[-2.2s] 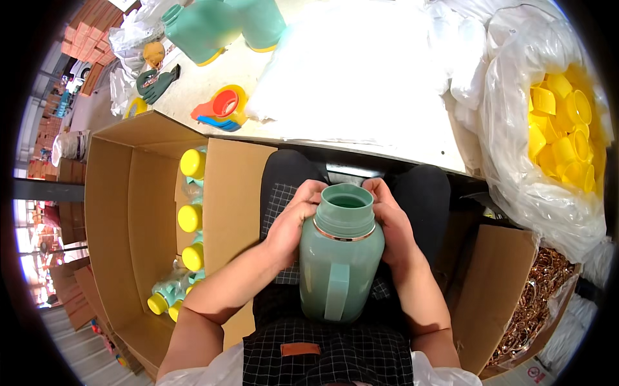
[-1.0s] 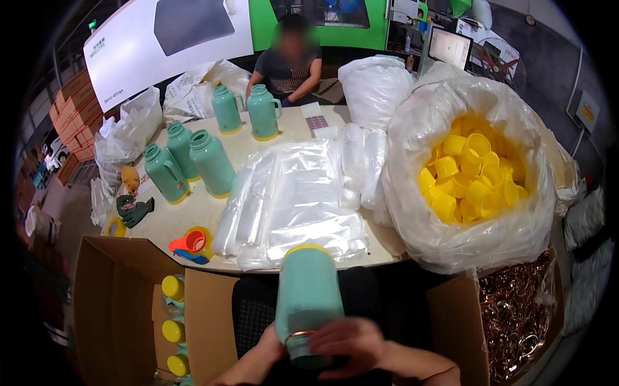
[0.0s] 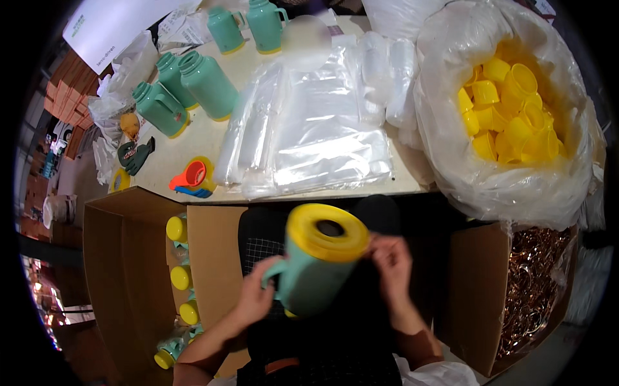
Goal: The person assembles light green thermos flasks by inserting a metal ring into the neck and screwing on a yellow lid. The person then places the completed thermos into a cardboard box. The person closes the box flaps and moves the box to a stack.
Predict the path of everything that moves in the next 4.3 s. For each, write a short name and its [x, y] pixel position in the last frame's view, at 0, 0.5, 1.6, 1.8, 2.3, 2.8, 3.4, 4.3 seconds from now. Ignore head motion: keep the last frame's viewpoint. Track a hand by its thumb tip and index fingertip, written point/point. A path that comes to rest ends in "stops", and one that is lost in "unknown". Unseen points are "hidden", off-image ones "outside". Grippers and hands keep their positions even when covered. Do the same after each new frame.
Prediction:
light green thermos flask: [319, 261] [346, 283] [344, 268] [325, 256] [158, 303] [198, 328] hidden hidden
light green thermos flask: [161, 109] [161, 109] [161, 109] [161, 109] [161, 109] [161, 109] [164, 109] [285, 270]
yellow plastic lid: [292, 312] hidden [294, 308] [239, 318] [167, 322] [192, 332] hidden hidden
clear plastic bag: hidden [336, 132] [365, 211] [319, 245] [149, 304] [190, 324] hidden hidden
left hand: [273, 280]/[278, 259] [355, 160]/[351, 161] [319, 223]/[315, 199] [277, 286]/[261, 264] [169, 337]/[175, 334] [199, 344]/[193, 343] [148, 99]/[136, 85] [259, 225]/[254, 212]
right hand: [368, 256]/[371, 240] [370, 256]/[365, 223] [411, 238]/[411, 243] [335, 299]/[336, 284] [213, 343]/[191, 323] [278, 272]/[269, 262] [284, 258]/[280, 248] [336, 276]/[334, 258]

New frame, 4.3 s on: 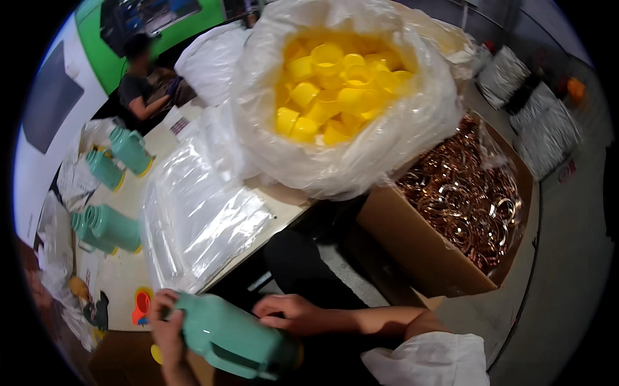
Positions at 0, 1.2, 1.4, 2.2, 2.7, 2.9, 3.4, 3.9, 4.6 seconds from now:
light green thermos flask: [237, 338] [269, 336] [262, 332] [269, 339] [274, 344] [264, 335] [258, 302] [241, 309] [281, 302]
copper metal ring: hidden hidden [220, 302] [243, 320] [260, 336] [244, 316] [269, 316] [281, 327] hidden
yellow plastic lid: hidden hidden hidden hidden hidden hidden hidden [344, 115] [283, 358]
left hand: [183, 315]/[176, 308] [219, 306]/[219, 293] [199, 303]/[205, 285] [232, 326]/[224, 311] [233, 321]/[235, 312] [221, 308]/[226, 301] [260, 328]/[270, 317] [245, 339]/[232, 324] [251, 332]/[250, 319]
right hand: [265, 319]/[257, 307] [342, 206]/[338, 202] [239, 304]/[235, 301] [251, 309]/[250, 301] [245, 311]/[234, 308] [233, 296]/[225, 286] [281, 315]/[254, 280] [334, 125]/[354, 109] [272, 258]/[260, 237]

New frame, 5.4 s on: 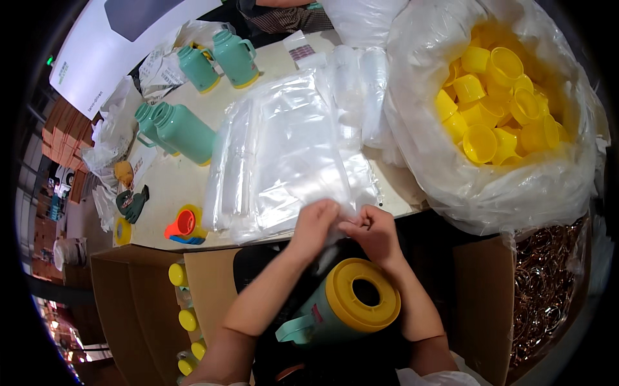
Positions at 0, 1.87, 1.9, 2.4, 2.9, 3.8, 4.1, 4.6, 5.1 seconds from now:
light green thermos flask: [343, 304] [201, 329] [200, 333] hidden hidden hidden hidden hidden [185, 336]
light green thermos flask: [185, 133] [185, 133] [185, 133] [189, 129] [166, 175] [299, 315] [298, 314] [304, 315] [310, 323]
copper metal ring: hidden hidden hidden hidden hidden hidden hidden [551, 258] [286, 281]
yellow plastic lid: hidden [190, 333] [190, 337] [185, 338] [179, 340] stops
clear plastic bag: [314, 179] [196, 326] [195, 330] hidden hidden hidden hidden hidden [184, 333]
left hand: [328, 197]/[337, 208] [210, 346]/[217, 347] [208, 348]/[210, 348] [178, 130]/[161, 111] [124, 189]/[114, 182] [274, 270]/[281, 258] [266, 267]/[277, 258] [272, 273]/[283, 259] [269, 276]/[275, 249]
right hand: [350, 219]/[356, 221] [249, 329]/[237, 303] [253, 322]/[243, 296] [271, 288]/[268, 266] [289, 239]/[289, 228] [510, 278]/[515, 278] [526, 279]/[527, 277] [536, 278]/[540, 276] [308, 307]/[308, 303]

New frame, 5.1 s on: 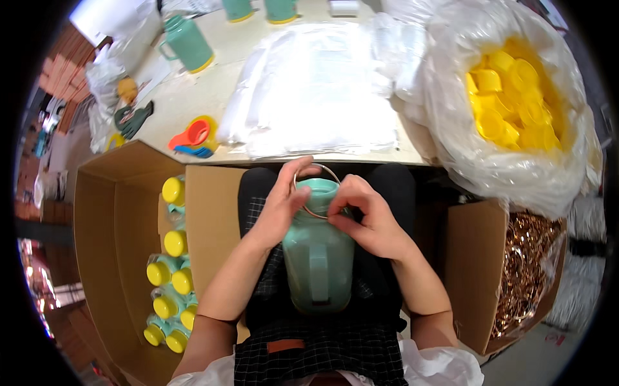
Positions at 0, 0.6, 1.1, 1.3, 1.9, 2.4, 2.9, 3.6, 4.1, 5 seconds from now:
light green thermos flask: [318, 251] [312, 250] [318, 253] [319, 256] [395, 200] [323, 212] [355, 224] stops
copper metal ring: [317, 190] [312, 225] [319, 234] [321, 239] [410, 202] hidden hidden hidden hidden hidden
yellow plastic lid: hidden hidden hidden hidden hidden hidden [490, 116] [382, 128] [377, 134] [371, 137]
left hand: [302, 182]/[306, 160] [300, 222]/[284, 209] [290, 218]/[296, 203] [295, 213]/[304, 202] [298, 211]/[310, 211] [289, 236]/[295, 214] [317, 239]/[321, 219] [312, 239]/[317, 219] stops
right hand: [337, 220]/[339, 214] [329, 221]/[336, 209] [340, 211]/[337, 196] [329, 205]/[325, 192] [406, 232]/[440, 185] [471, 136]/[481, 125] [464, 134]/[483, 127] [383, 138]/[397, 118] [388, 134]/[388, 117] [385, 136]/[379, 121]

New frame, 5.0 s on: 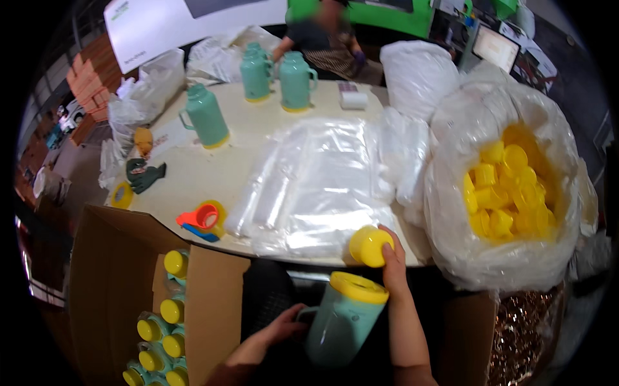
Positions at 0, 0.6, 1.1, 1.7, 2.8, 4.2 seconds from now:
light green thermos flask: [346, 318] [296, 266] [345, 327] [358, 340] [358, 340] [161, 292]
yellow plastic lid: [370, 246] [395, 274] [304, 366] hidden hidden [148, 290]
clear plastic bag: hidden hidden [345, 201] [351, 203] [379, 282] [159, 289]
left hand: [308, 328]/[313, 315] [276, 294]/[275, 286] [294, 340]/[298, 332] [350, 222]/[345, 224] [348, 281]/[350, 270] [162, 313]/[168, 316]
right hand: [384, 245]/[380, 229] [407, 275]/[397, 254] [400, 322]/[406, 294] [380, 290]/[373, 296] [435, 280]/[433, 282] [224, 333]/[215, 299]

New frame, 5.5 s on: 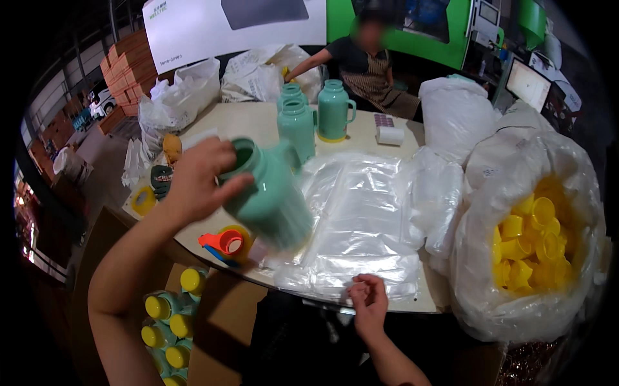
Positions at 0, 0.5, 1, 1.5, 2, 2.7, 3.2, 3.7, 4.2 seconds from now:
light green thermos flask: [269, 198] [318, 373] [316, 370] [321, 369] [324, 370] [334, 370] [332, 376] stops
copper metal ring: hidden hidden hidden hidden hidden [355, 335] [350, 337] [342, 346] [339, 357]
left hand: [247, 176]/[235, 166] [334, 329]/[338, 324] [330, 343]/[342, 321] [331, 337]/[340, 321] [331, 336]/[340, 319] [329, 335]/[341, 310] [322, 351]/[329, 308] [328, 337]/[327, 331] [322, 349]/[324, 336]
right hand: [352, 293]/[358, 280] outside [488, 371]/[493, 369] [496, 369]/[498, 368] [520, 362]/[524, 361] [358, 357]/[361, 354] [346, 361]/[351, 358] [353, 353]/[360, 349] [357, 357]/[360, 347]

